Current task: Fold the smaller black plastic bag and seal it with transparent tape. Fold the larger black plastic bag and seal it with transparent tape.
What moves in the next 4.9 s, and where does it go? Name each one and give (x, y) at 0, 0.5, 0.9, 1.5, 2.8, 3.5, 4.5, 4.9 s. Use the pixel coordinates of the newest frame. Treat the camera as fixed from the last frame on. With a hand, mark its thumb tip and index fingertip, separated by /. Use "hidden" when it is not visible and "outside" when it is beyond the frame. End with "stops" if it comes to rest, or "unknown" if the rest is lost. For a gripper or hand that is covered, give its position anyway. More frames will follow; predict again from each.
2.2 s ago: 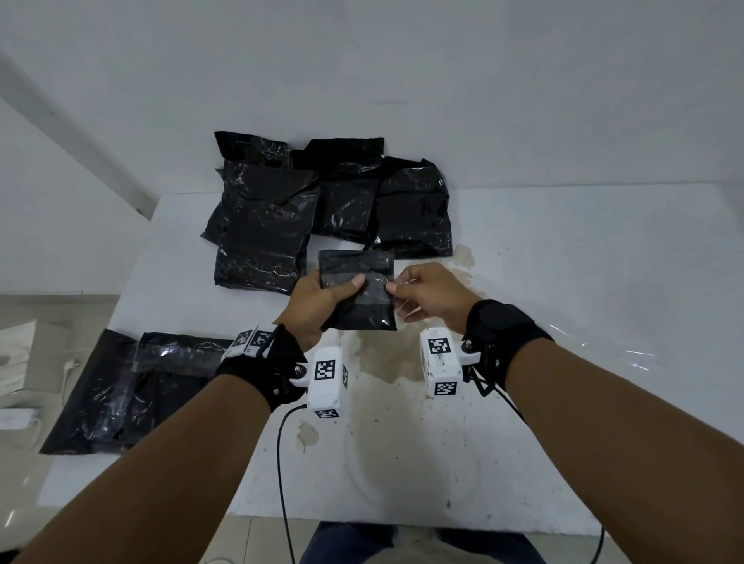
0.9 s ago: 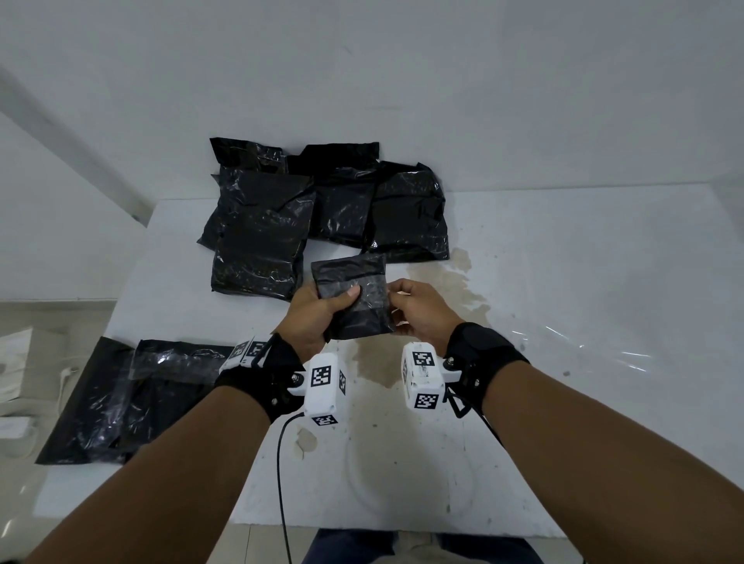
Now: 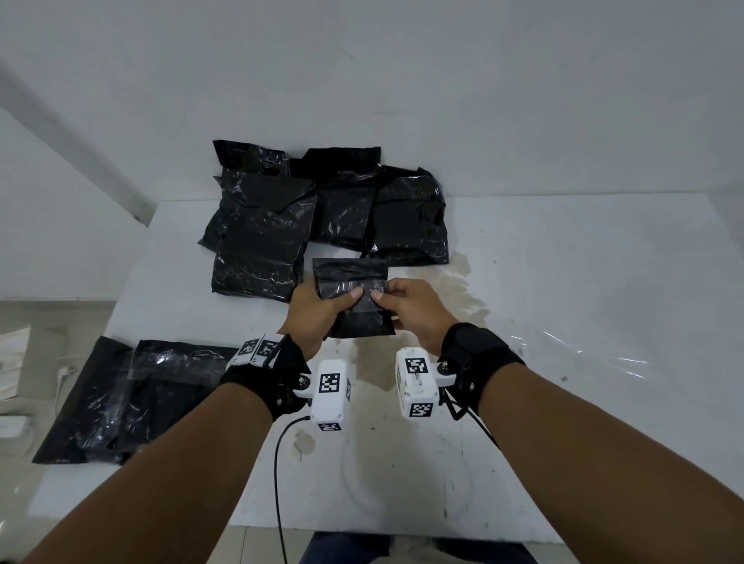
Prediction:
small black plastic bag: (353, 298) (375, 299) (391, 305) (400, 297) (285, 333) (106, 365) (120, 375) (91, 389)
left hand: (360, 290)/(350, 279) (355, 292)/(354, 296) (373, 293)/(370, 297) (393, 286)/(389, 297) (266, 352)/(264, 353) (56, 405)/(48, 403) (79, 374)/(58, 375) (216, 281)/(205, 282)
right hand: (372, 292)/(369, 296) (393, 287)/(390, 298) (399, 284)/(396, 283) (416, 281)/(411, 279) (299, 325)/(312, 311) (96, 374)/(110, 359) (193, 343)/(203, 333) (304, 280)/(313, 273)

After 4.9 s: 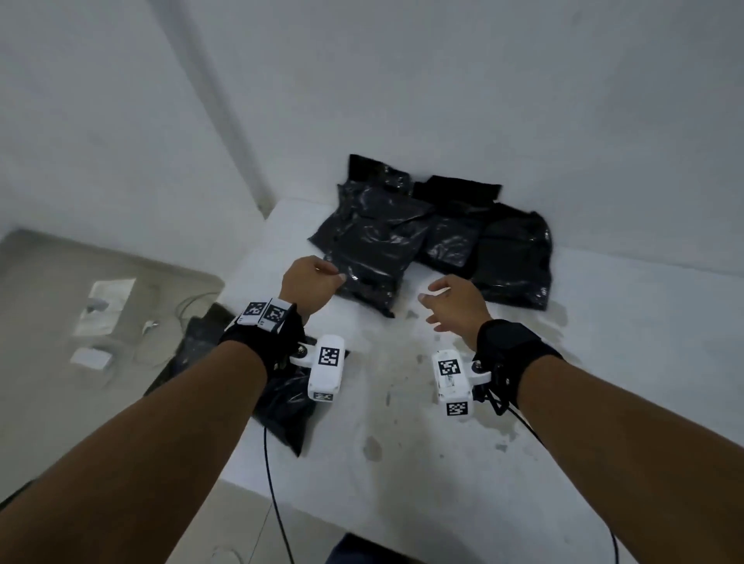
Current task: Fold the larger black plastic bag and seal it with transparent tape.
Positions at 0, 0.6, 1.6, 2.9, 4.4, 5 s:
large black plastic bag: (511, 258) (516, 259) (527, 296) (475, 345) (485, 353) (472, 353)
left hand: (345, 275)/(338, 274) (471, 284)/(456, 272) (494, 305)/(477, 297) (462, 287)/(459, 303) (498, 321)/(485, 306) (464, 308)/(461, 302)
right hand: (421, 294)/(429, 290) (529, 269)/(552, 275) (555, 303)/(558, 313) (550, 315)/(535, 318) (545, 318)/(532, 309) (538, 315)/(539, 327)

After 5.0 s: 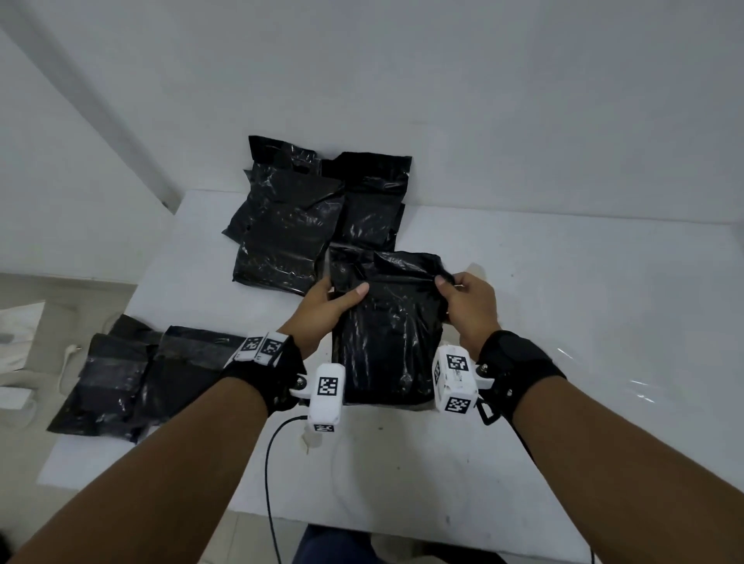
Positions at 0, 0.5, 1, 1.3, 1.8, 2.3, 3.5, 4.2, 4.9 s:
large black plastic bag: (388, 326) (378, 310) (380, 304) (388, 309) (392, 313) (390, 318) (391, 329) (388, 327) (389, 334)
left hand: (363, 283)/(363, 277) (341, 246)/(332, 275) (324, 233)/(323, 267) (346, 256)/(349, 257) (357, 262)/(354, 257) (361, 284)/(359, 266) (351, 290)/(350, 283) (340, 285)/(344, 275) (337, 288)/(344, 287)
right hand: (437, 278)/(437, 289) (422, 259)/(416, 277) (433, 242)/(431, 281) (448, 246)/(442, 285) (420, 273)/(418, 268) (421, 286)/(419, 276) (432, 282)/(428, 281) (439, 288)/(435, 283) (446, 302)/(443, 291)

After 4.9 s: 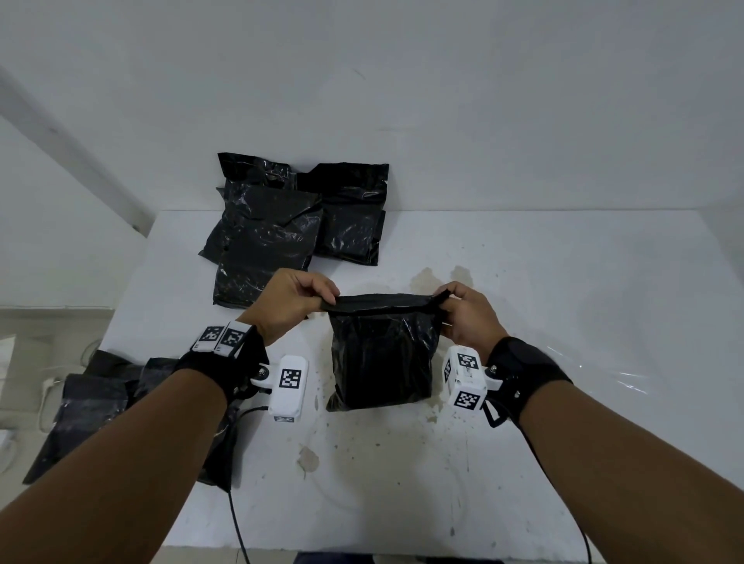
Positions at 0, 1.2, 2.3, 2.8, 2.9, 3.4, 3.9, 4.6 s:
large black plastic bag: (384, 350) (380, 350) (382, 369) (384, 364) (385, 364) (381, 374) (380, 369) (378, 368)
left hand: (325, 306)/(333, 307) (329, 306)/(337, 313) (353, 317)/(357, 291) (362, 310)/(339, 285) (367, 310)/(343, 279) (366, 320)/(373, 314) (356, 309)/(367, 310) (366, 313)/(373, 303)
right hand: (438, 310)/(435, 300) (374, 332)/(372, 296) (393, 328)/(387, 320) (403, 316)/(410, 289) (401, 314)/(406, 287) (406, 324)/(402, 315) (402, 315)/(409, 320) (381, 315)/(383, 315)

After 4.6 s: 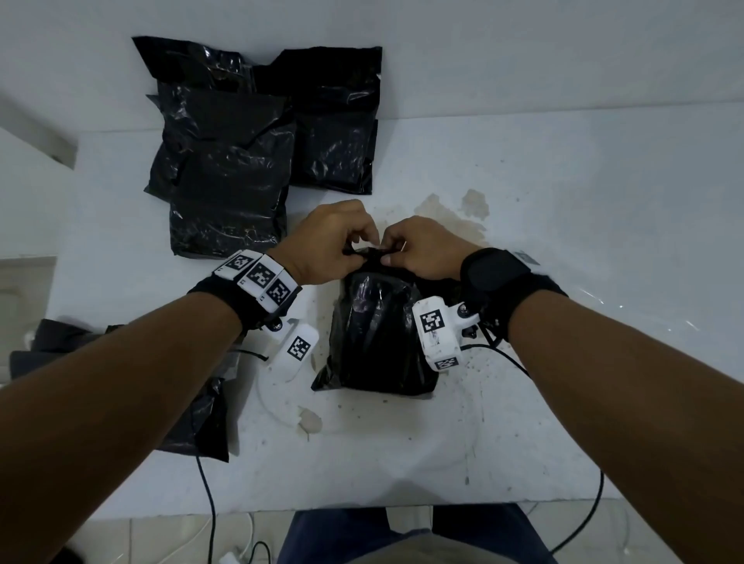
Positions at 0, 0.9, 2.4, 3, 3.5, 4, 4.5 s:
large black plastic bag: (382, 322) (389, 316) (383, 326) (386, 324) (387, 320) (391, 320) (395, 307)
left hand: (364, 258)/(372, 245) (362, 240)/(375, 233) (346, 259)/(359, 254) (328, 259)/(340, 259) (345, 261)/(341, 250) (345, 264)/(344, 269) (345, 240)/(343, 242)
right hand: (383, 259)/(384, 258) (381, 262)/(392, 255) (404, 263)/(399, 255) (442, 257)/(437, 254) (436, 256)/(436, 255) (447, 248)/(441, 255) (439, 250)/(437, 241)

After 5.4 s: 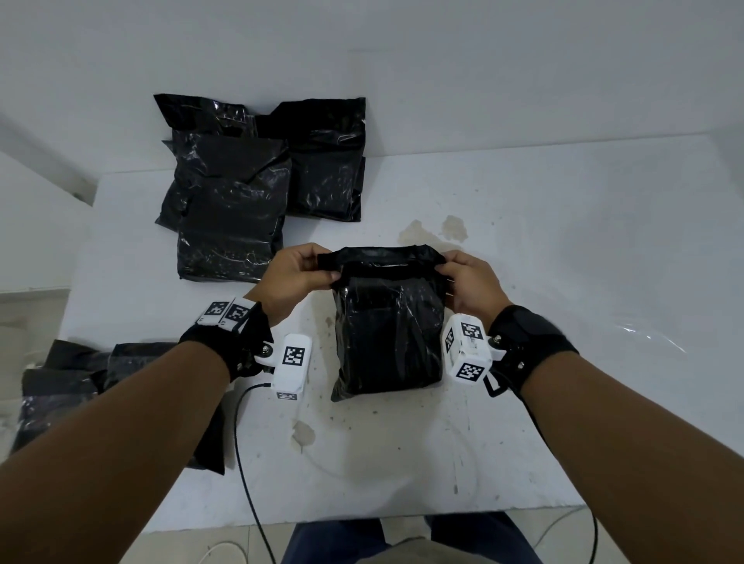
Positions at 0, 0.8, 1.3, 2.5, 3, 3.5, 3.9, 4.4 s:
large black plastic bag: (387, 322) (382, 328) (383, 325) (388, 341) (382, 339) (376, 332) (373, 331) (378, 337)
left hand: (333, 278)/(335, 266) (321, 273)/(334, 274) (345, 272)/(335, 272) (340, 286)/(334, 282) (336, 284)/(333, 272) (326, 261)/(324, 253) (341, 270)/(331, 247) (335, 279)/(346, 280)
right hand: (439, 272)/(434, 264) (427, 271)/(437, 269) (428, 270)/(425, 262) (423, 265)/(424, 270) (359, 282)/(363, 262) (338, 284)/(353, 269) (365, 271)/(366, 270) (390, 275)/(379, 275)

